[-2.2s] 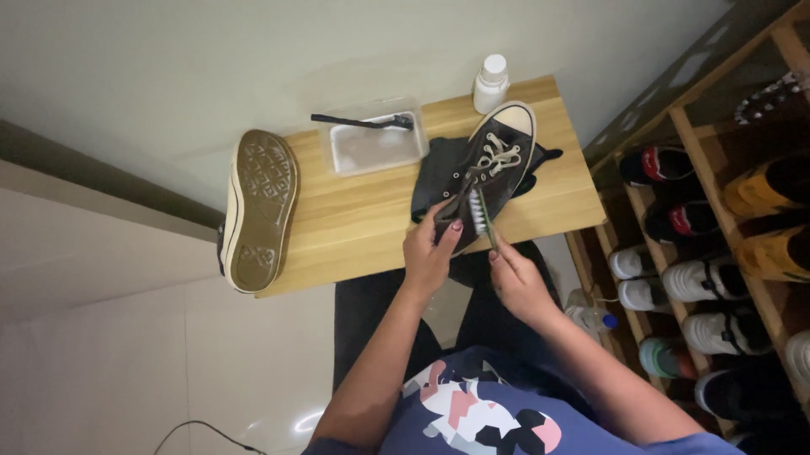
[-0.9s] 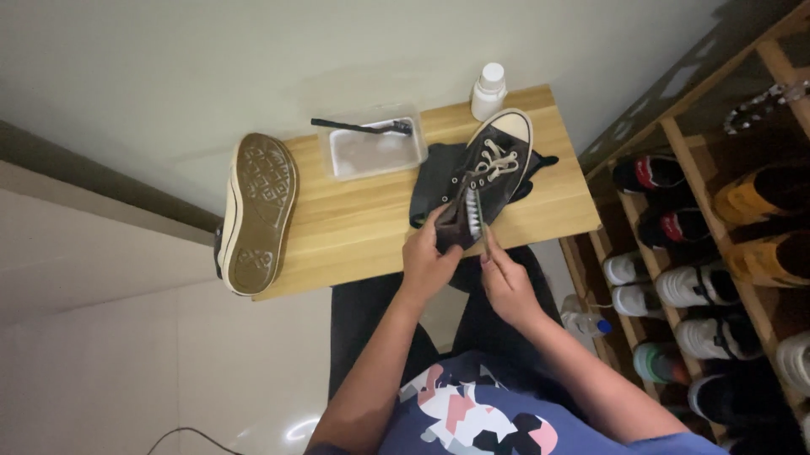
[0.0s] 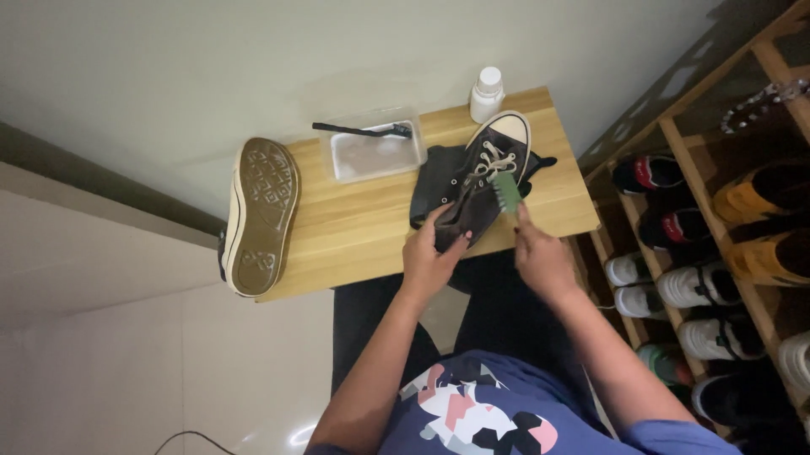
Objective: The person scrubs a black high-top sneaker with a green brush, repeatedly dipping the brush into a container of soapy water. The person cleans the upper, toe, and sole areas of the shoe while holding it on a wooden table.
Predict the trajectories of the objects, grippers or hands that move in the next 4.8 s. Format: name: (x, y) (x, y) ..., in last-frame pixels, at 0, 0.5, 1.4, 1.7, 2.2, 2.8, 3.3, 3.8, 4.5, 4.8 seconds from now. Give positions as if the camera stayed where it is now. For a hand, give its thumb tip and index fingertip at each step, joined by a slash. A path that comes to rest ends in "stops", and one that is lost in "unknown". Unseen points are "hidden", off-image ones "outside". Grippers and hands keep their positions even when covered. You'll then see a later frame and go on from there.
black high-top sneaker: (482, 182) (472, 188) (475, 197) stops
green scrub brush: (509, 195) (511, 193) (465, 231) (484, 209) (479, 217) (493, 177) (477, 202) (484, 207) (484, 214) (477, 228)
left hand: (469, 237)/(456, 205) (436, 221)/(444, 213) (476, 256)/(478, 256) (471, 255)/(477, 261) (471, 252)/(478, 262) (465, 255)/(473, 266) (466, 254)/(473, 266) (461, 256)/(473, 266) stops
right hand: (513, 239)/(510, 211) (519, 233)/(518, 206) (500, 262)/(487, 244) (517, 247)/(512, 238) (511, 244)/(500, 231) (517, 213)/(510, 200) (502, 228)/(495, 219) (523, 232)/(512, 225) (512, 234)/(506, 223) (509, 245)/(497, 229)

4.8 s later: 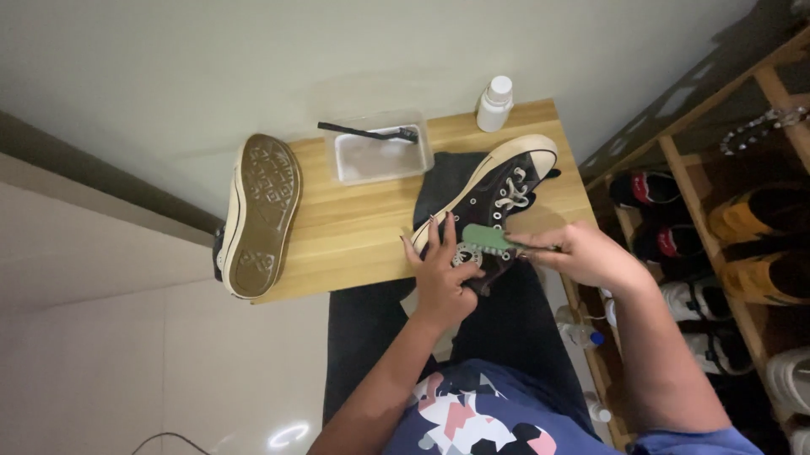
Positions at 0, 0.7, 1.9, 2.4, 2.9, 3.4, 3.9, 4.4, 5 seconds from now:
black high-top sneaker: (487, 206) (487, 205) (474, 210) stops
green scrub brush: (489, 239) (522, 175) (543, 184) (496, 218) (508, 213) (535, 184) (506, 207) (516, 209) (497, 218)
left hand: (467, 271)/(483, 279) (469, 271)/(484, 279) (429, 232)/(426, 216) (422, 214)/(424, 213) (423, 217)/(425, 217) (427, 219)/(431, 220) (424, 220)/(430, 221) stops
right hand: (521, 257)/(508, 240) (531, 212)/(528, 194) (555, 215)/(557, 192) (508, 249)/(506, 229) (519, 249)/(515, 229) (542, 221)/(544, 197) (519, 250)/(514, 233) (525, 245)/(526, 221) (510, 256)/(507, 229)

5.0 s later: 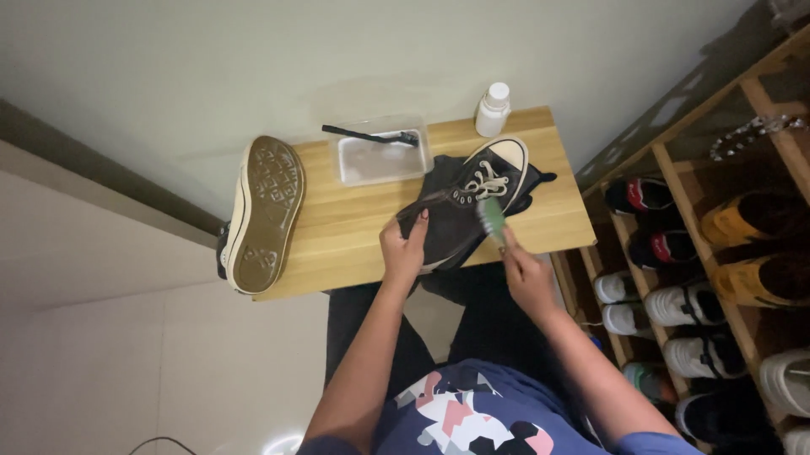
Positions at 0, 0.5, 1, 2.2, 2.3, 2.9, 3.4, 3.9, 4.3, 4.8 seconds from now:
green scrub brush: (492, 219) (492, 227) (478, 234) (474, 205) (475, 201) (486, 186) (484, 196) (480, 201) (502, 183) (488, 223)
left hand: (421, 213)/(426, 216) (421, 215)/(429, 216) (421, 217)/(428, 217) (422, 217)/(426, 212) (430, 219)/(430, 213) (460, 223)/(443, 202) (463, 220)/(467, 228) (463, 238)/(471, 246) (460, 230)/(464, 227) (428, 206)/(429, 214)
right hand: (506, 255)/(502, 230) (506, 259)/(499, 242) (496, 264)/(489, 253) (486, 235)/(482, 213) (489, 229)/(486, 208) (504, 218)/(499, 196) (501, 223)/(496, 203) (503, 226)/(493, 210) (520, 215)/(513, 194) (509, 260)/(503, 251)

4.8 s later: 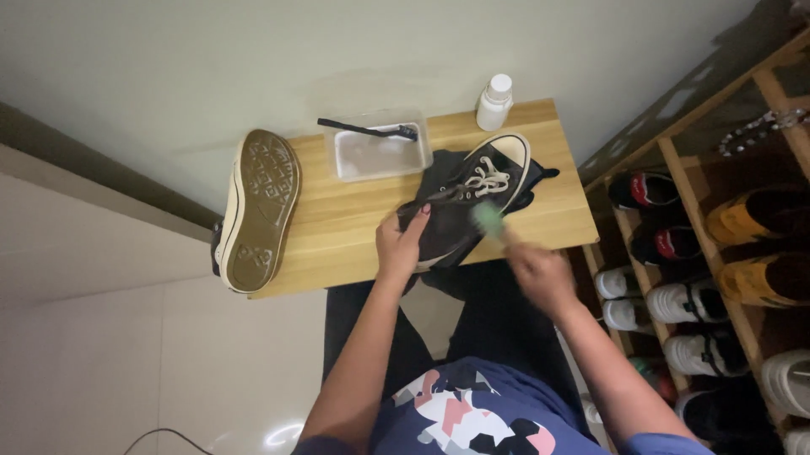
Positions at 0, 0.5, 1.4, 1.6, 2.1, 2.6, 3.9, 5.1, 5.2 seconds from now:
green scrub brush: (490, 221) (469, 235) (454, 240) (438, 250) (444, 214) (462, 195) (490, 203) (475, 249) (496, 230)
left hand: (428, 205)/(429, 213) (408, 195)/(414, 190) (423, 193)/(434, 196) (423, 195)/(440, 201) (414, 200)/(419, 201) (418, 218)/(426, 219) (434, 207)/(443, 206) stops
right hand: (511, 259)/(505, 251) (494, 268)/(487, 264) (479, 267)/(479, 270) (460, 271)/(469, 277) (465, 246)/(459, 237) (480, 234)/(474, 213) (494, 237)/(494, 214) (496, 278)/(491, 268) (509, 264)/(505, 244)

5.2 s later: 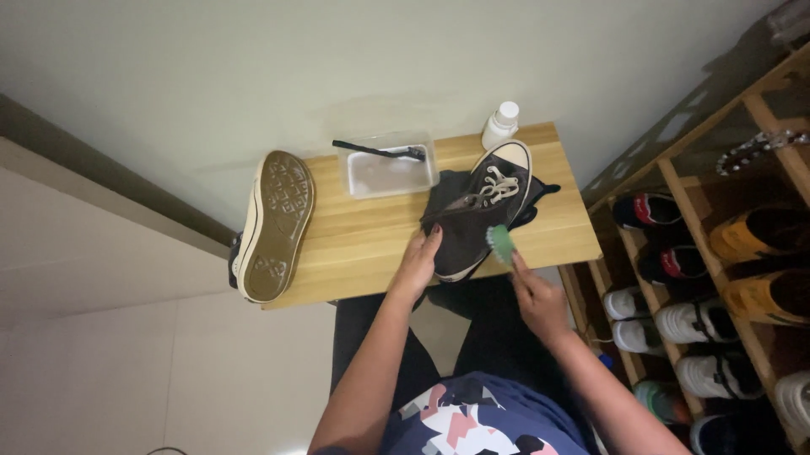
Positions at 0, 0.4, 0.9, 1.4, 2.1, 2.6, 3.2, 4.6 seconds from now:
green scrub brush: (501, 245) (477, 267) (500, 240) (496, 238) (514, 230) (490, 231) stops
left hand: (446, 218)/(454, 222) (447, 219)/(454, 225) (431, 215)/(436, 222) (431, 213)/(439, 216) (433, 215)/(447, 219) (437, 216)/(448, 221) (440, 219)/(448, 216) (466, 262)/(478, 213)
right hand: (514, 278)/(510, 259) (500, 295)/(492, 280) (512, 275)/(508, 255) (505, 267)/(505, 246) (524, 261)/(524, 240) (501, 259)/(494, 246) (504, 256)/(499, 231) (489, 257)/(487, 236)

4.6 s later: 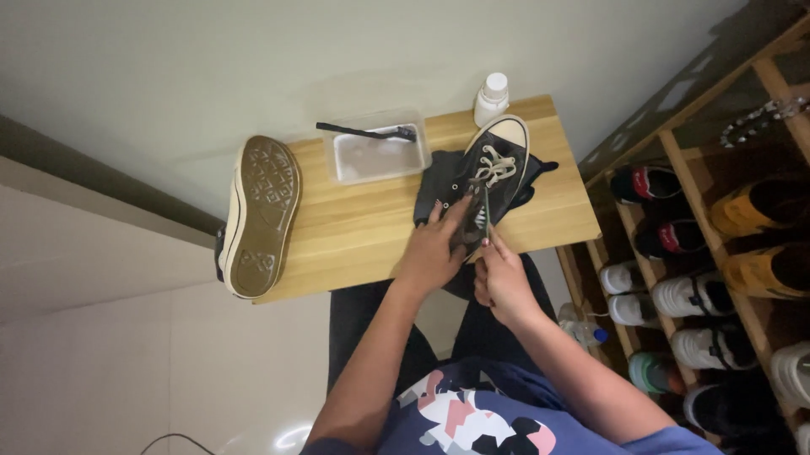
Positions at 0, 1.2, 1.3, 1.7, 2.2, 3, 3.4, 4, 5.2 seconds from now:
black high-top sneaker: (487, 187) (476, 191) (473, 193) (470, 194) (465, 190) (459, 189) (461, 188) (466, 187) (471, 199)
green scrub brush: (483, 212) (510, 148) (477, 131) (376, 146) (366, 148) (362, 150) (365, 154) (405, 141) (410, 134)
left hand: (462, 249)/(473, 197) (462, 251)/(456, 204) (462, 254)/(453, 204) (460, 253)/(451, 207) (455, 251)/(446, 207) (449, 250)/(443, 205) (452, 249)/(443, 204) (454, 251)/(445, 203) (458, 251)/(449, 209)
right hand: (485, 243)/(482, 220) (532, 193)/(524, 160) (509, 172)/(498, 138) (402, 149)/(402, 139) (390, 140)/(382, 138) (390, 137)/(379, 137) (391, 140)/(378, 141) (436, 130)/(433, 117) (460, 126)/(447, 117)

